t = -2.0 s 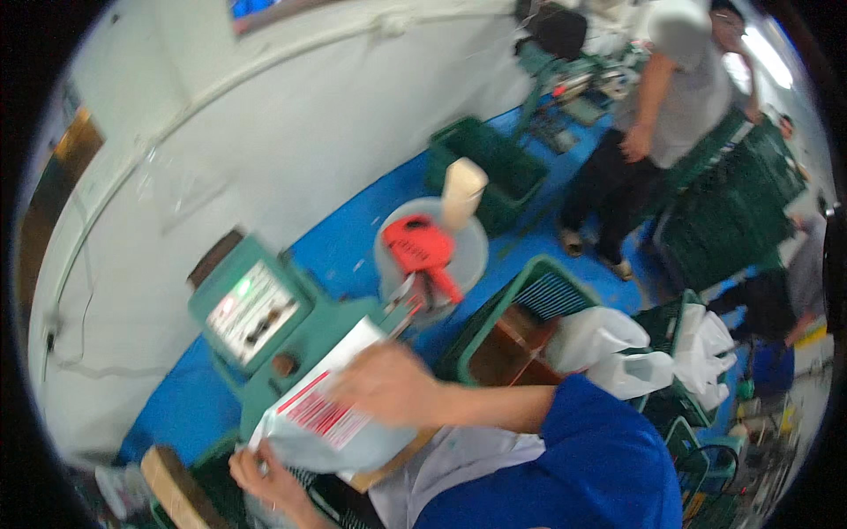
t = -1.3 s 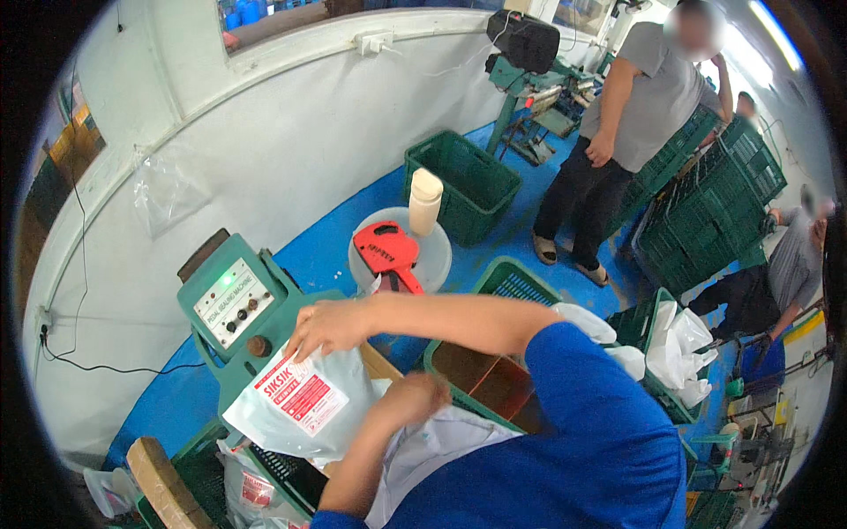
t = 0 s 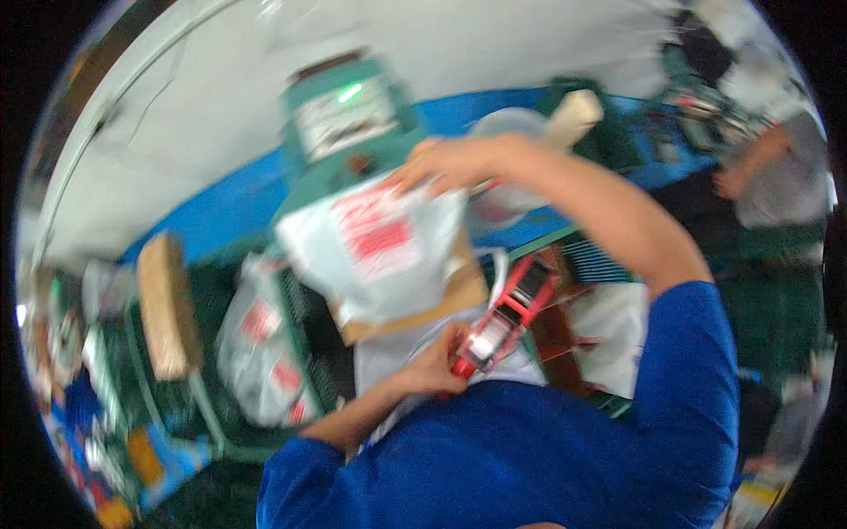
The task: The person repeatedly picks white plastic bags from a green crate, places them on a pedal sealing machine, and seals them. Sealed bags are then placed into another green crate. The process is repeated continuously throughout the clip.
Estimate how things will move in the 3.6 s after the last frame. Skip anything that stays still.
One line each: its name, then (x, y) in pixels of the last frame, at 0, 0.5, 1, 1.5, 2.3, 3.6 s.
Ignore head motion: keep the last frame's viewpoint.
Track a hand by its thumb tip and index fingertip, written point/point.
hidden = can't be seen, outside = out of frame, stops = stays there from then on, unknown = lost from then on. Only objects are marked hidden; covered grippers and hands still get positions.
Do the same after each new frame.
red label gun: (503, 317) (404, 291) (522, 226) (519, 139) (521, 149) (521, 149)
white plastic bag with red print: (375, 249) (381, 224) (380, 239) (374, 242) (369, 247) (384, 253)
left hand: (473, 379)/(475, 331) (381, 331)/(364, 308) (519, 267)/(511, 235) (531, 201)/(528, 196) (328, 264)/(325, 257) (448, 250)/(443, 242)
right hand: (434, 201)/(397, 199) (442, 193)/(405, 193) (434, 202)/(404, 195) (400, 216)/(381, 211) (427, 212)/(454, 195) (462, 215)/(461, 213)

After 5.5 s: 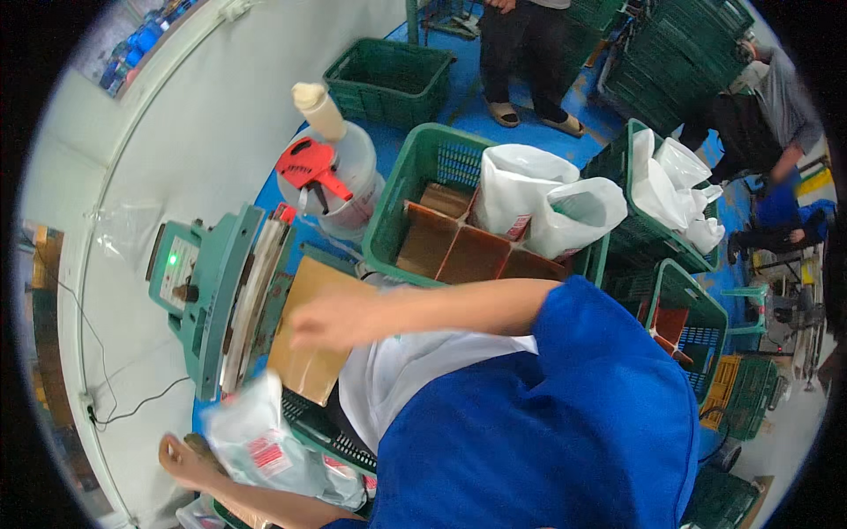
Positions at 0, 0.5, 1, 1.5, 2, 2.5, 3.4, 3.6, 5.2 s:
white plastic bag with red print: (519, 188) (523, 178) (508, 179) (202, 304) (198, 355) (200, 344) (310, 332) (333, 337) (314, 342)
left hand: (166, 433)/(166, 436) (508, 193)/(514, 183) (468, 214)/(464, 213) (111, 362)/(86, 368) (171, 431)/(162, 442) (187, 403)/(173, 401) (288, 376)/(304, 376) (307, 373)/(323, 377) (310, 412)/(303, 404)
right hand: (300, 345)/(307, 334) (554, 174)/(553, 149) (564, 140)/(569, 140) outside (177, 210)/(174, 213) (183, 243)/(182, 235) (312, 274)/(329, 276) (327, 290)/(336, 290) (335, 304)/(346, 296)

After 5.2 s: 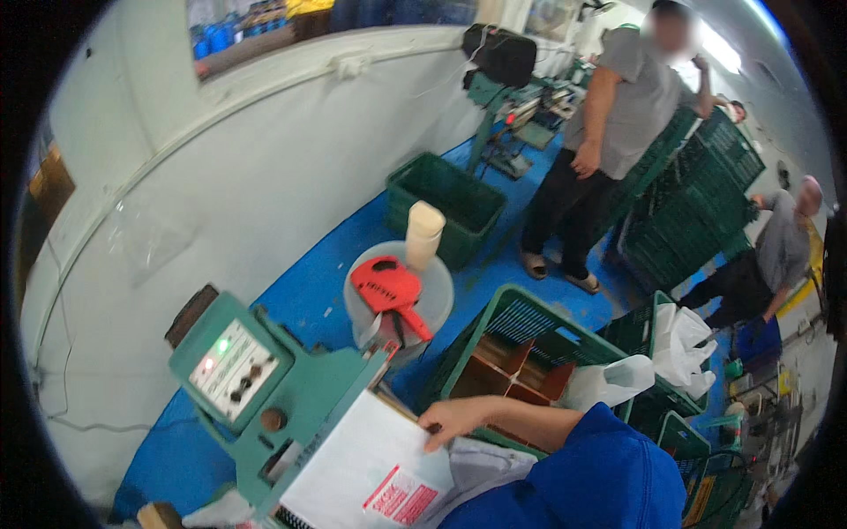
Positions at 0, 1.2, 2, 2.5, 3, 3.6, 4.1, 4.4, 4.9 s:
red label gun: (388, 288) (388, 289) (441, 472) outside (388, 514) (395, 297) stops
white plastic bag with red print: (371, 473) (324, 455) (324, 452) (332, 461) (325, 458) (323, 459) (323, 459) (333, 470) (369, 469)
left hand: outside (442, 326)/(410, 317) (440, 484)/(419, 464) outside outside (429, 337)/(398, 326) (462, 378)/(443, 365) (319, 510)/(297, 516) (337, 511)/(331, 504)
right hand: (420, 448)/(424, 439) (349, 448)/(310, 440) (327, 432)/(290, 425) (341, 415)/(303, 423) (342, 394)/(310, 419) (343, 422)/(310, 437) (361, 442)/(322, 435) (350, 435)/(317, 421) (399, 418)/(395, 415)

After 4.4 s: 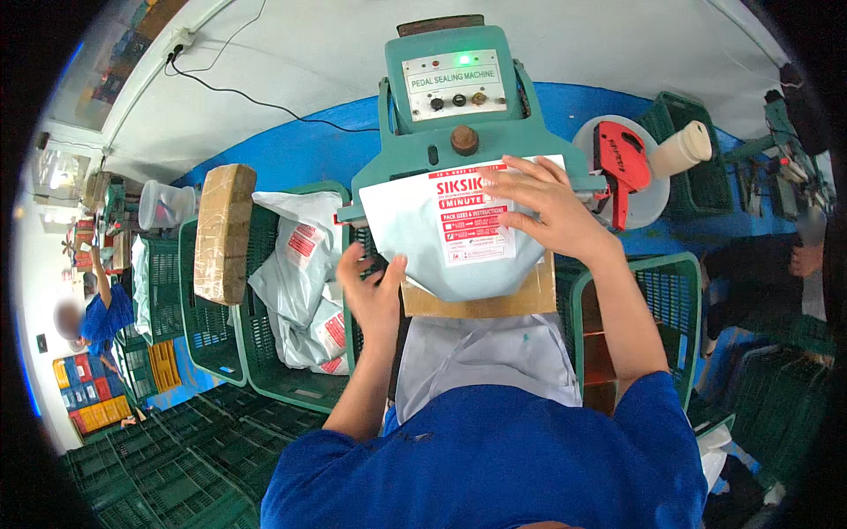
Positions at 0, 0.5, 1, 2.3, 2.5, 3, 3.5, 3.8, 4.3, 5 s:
white plastic bag with red print: (461, 231) (478, 264) (479, 253) (508, 227) (471, 234) (301, 282) stops
white plastic bag with red print: (667, 428) (667, 428) (667, 428) (667, 428) (667, 428) (667, 428) (656, 420) (653, 434) outside (444, 278)
left hand: (401, 257)/(374, 247) (413, 272)/(413, 263) (390, 254)/(390, 259) (396, 268)/(378, 240) (374, 282)/(368, 266) (247, 199)/(238, 189) (644, 413)/(662, 408) (638, 407)/(637, 403) outside (266, 250)/(233, 258)
right hand: (508, 218)/(494, 181) (550, 249)/(542, 247) (548, 232)/(544, 234) (555, 234)/(552, 223) (520, 262)/(514, 249) (514, 366)/(517, 347) (673, 426)/(683, 426) (686, 445)/(685, 444) unknown

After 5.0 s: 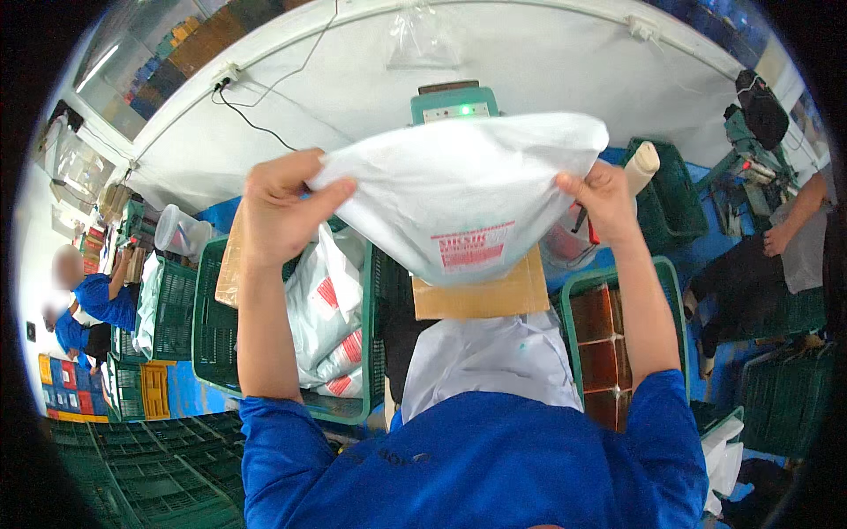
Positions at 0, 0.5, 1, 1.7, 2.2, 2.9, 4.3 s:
red label gun: (586, 218) (586, 218) (586, 218) (586, 218) (586, 218) (586, 218) (590, 187)
white plastic bag with red print: (463, 192) (473, 195) (460, 202) (464, 276) (476, 273) (477, 267) (487, 225)
left hand: (351, 184)/(326, 187) (398, 223)/(402, 216) (399, 229)/(404, 228) (417, 272)/(417, 270) (411, 267)/(417, 279) (409, 232)/(417, 246) (581, 232)/(574, 217)
right hand: (556, 180)/(548, 171) (551, 198)/(542, 188) (539, 196)/(535, 196) (505, 263)/(508, 270) (535, 254)/(534, 266) (540, 222)/(535, 233) (483, 237)/(460, 208)

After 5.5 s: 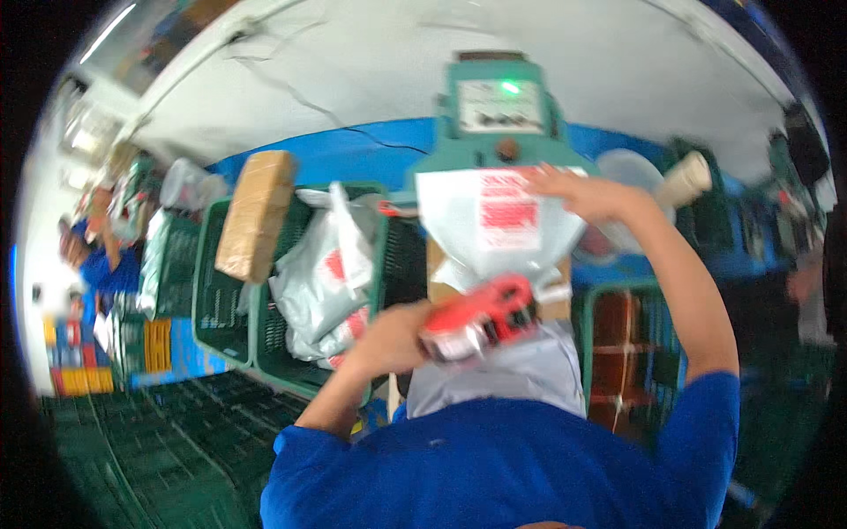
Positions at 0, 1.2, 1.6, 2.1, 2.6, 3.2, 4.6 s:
red label gun: (479, 317) (624, 181) stops
white plastic bag with red print: (500, 222) (496, 234) (502, 259) (517, 280) (514, 261) (504, 254) (352, 300)
left hand: (444, 354)/(446, 313) (565, 305)/(566, 294) (449, 252)/(444, 240) (460, 263)/(459, 258) (500, 245)/(493, 246) (437, 214)/(419, 193) (344, 182)/(336, 168)
right hand: (569, 207)/(525, 189) (553, 225)/(529, 195) (573, 244)/(587, 241) (572, 264)/(568, 264) (572, 248)/(568, 250) (566, 247)/(566, 246) (663, 393)/(669, 392)

